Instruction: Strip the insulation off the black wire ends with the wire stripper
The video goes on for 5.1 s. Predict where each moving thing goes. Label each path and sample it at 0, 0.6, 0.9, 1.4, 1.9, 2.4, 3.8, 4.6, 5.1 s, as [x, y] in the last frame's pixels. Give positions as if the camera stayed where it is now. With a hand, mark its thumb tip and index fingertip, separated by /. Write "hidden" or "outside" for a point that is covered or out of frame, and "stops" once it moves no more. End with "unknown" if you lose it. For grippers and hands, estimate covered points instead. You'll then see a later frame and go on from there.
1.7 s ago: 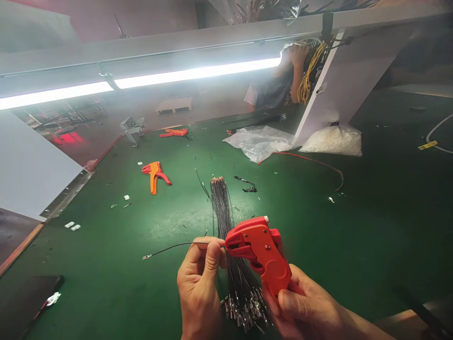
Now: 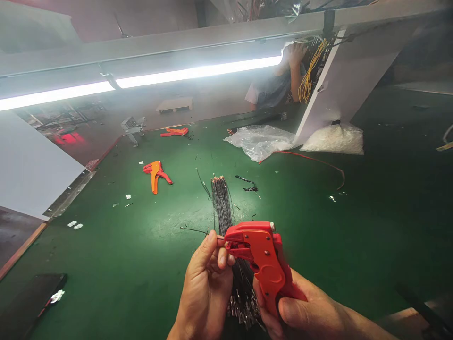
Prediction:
left hand: [215, 230]/[215, 256] [220, 231]/[227, 242] [222, 233]/[221, 252] [224, 234]/[223, 252] [223, 235]/[224, 249] [221, 234]/[220, 255] [222, 235]/[221, 255] [223, 235]/[222, 258] [224, 239]/[217, 261]
right hand: [281, 309]/[263, 307] [282, 304]/[267, 309] [281, 302]/[274, 313] [278, 294]/[276, 312] [280, 291]/[277, 311] [282, 297]/[272, 312] [279, 307]/[274, 318] [279, 289]/[277, 316] [281, 306]/[276, 331]

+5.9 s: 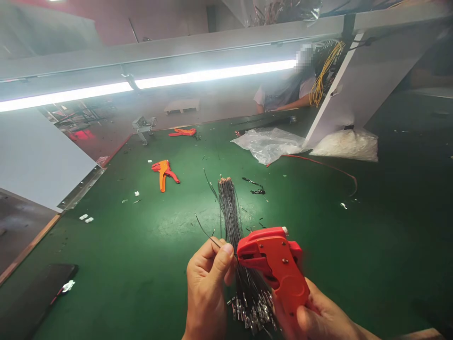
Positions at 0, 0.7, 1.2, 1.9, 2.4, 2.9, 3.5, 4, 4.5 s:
red and orange wire stripper: [285, 275] [283, 275] [277, 264] [279, 280] [279, 281] [280, 278] [281, 274] [282, 278] [312, 229]
black wire with metal terminal: [214, 242] [215, 240] [200, 244] [201, 240] [208, 239] [210, 243] [211, 243] [206, 241] [204, 268]
left hand: [232, 241]/[230, 269] [231, 240]/[228, 268] [216, 241]/[220, 262] [210, 235]/[212, 256] [217, 235]/[218, 254] [222, 237]/[218, 257] [222, 239]/[218, 262] [212, 234]/[211, 262] [239, 254]/[252, 256]
right hand: [301, 317]/outside [297, 319]/[281, 336] [300, 320]/[267, 317] [284, 326]/[252, 294] [293, 335]/[259, 312] [301, 333]/outside [286, 320]/[298, 336] [295, 333]/[262, 314] [300, 263]/[296, 239]

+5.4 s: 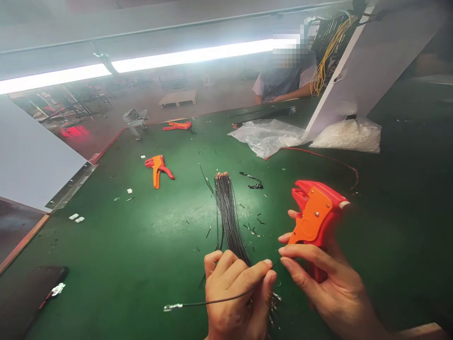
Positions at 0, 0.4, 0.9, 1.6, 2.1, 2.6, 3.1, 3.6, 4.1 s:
red and orange wire stripper: [314, 225] [314, 227] [337, 218] [309, 228] [302, 238] [283, 251] [275, 259] stops
black wire with metal terminal: [226, 299] [230, 311] [219, 299] [225, 289] [200, 295] [220, 299] [225, 295] [229, 299] [222, 296]
left hand: [260, 270]/[273, 268] [263, 273]/[276, 274] [253, 267]/[266, 274] [255, 268]/[267, 266] [228, 261]/[239, 263] [236, 268]/[246, 275] [239, 265]/[249, 282] [244, 270]/[255, 294] [245, 270]/[257, 299]
right hand: [286, 259]/[282, 258] [286, 256]/[281, 260] [299, 236]/[295, 238] [283, 260]/[274, 260] [304, 270]/[286, 235] [292, 288]/[268, 265] [282, 300]/[266, 279] [286, 301]/[264, 273] [282, 302]/[261, 275]

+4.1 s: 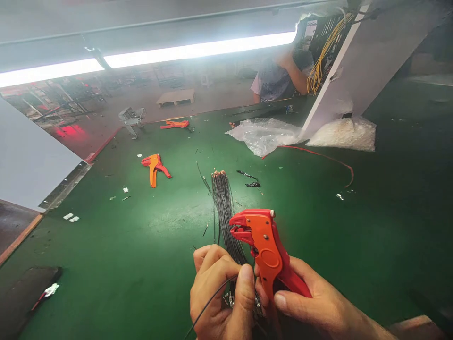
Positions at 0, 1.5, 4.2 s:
black wire with metal terminal: [216, 294] [210, 292] [185, 250]
left hand: [240, 267]/[251, 296] [241, 266]/[248, 292] [219, 245]/[216, 269]
right hand: [276, 298]/[256, 272] [280, 288]/[268, 288] unknown

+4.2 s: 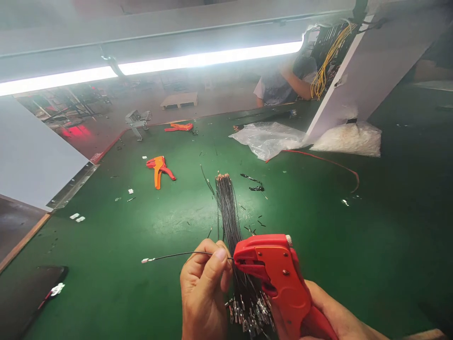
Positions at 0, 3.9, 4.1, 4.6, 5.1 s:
black wire with metal terminal: [193, 252] [215, 242] [213, 241] [202, 241] [188, 275]
left hand: [226, 248]/[224, 272] [233, 237]/[232, 253] [232, 237]/[231, 252] [220, 234]/[224, 243] [223, 249]/[227, 248]

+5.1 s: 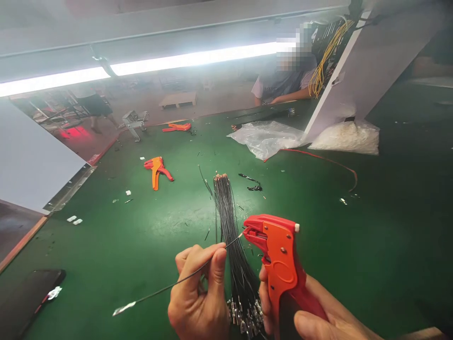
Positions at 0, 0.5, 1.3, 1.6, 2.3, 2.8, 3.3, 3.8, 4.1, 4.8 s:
red and orange wire stripper: hidden [280, 264] [280, 272] [278, 273] [278, 272] [286, 264] [297, 266] [302, 261] [298, 260] [293, 266]
black wire with metal terminal: [184, 279] [208, 310] [227, 321] [238, 327] [251, 333] [234, 326] [222, 295] [219, 260] [216, 260] [223, 246]
left hand: [219, 251]/[223, 250] [237, 264]/[247, 268] [253, 275]/[269, 288] [257, 277]/[270, 291] [255, 281]/[267, 297] [248, 277]/[260, 289] [252, 271]/[267, 281] [251, 259]/[258, 283] [248, 255]/[254, 280] [239, 248]/[244, 256]

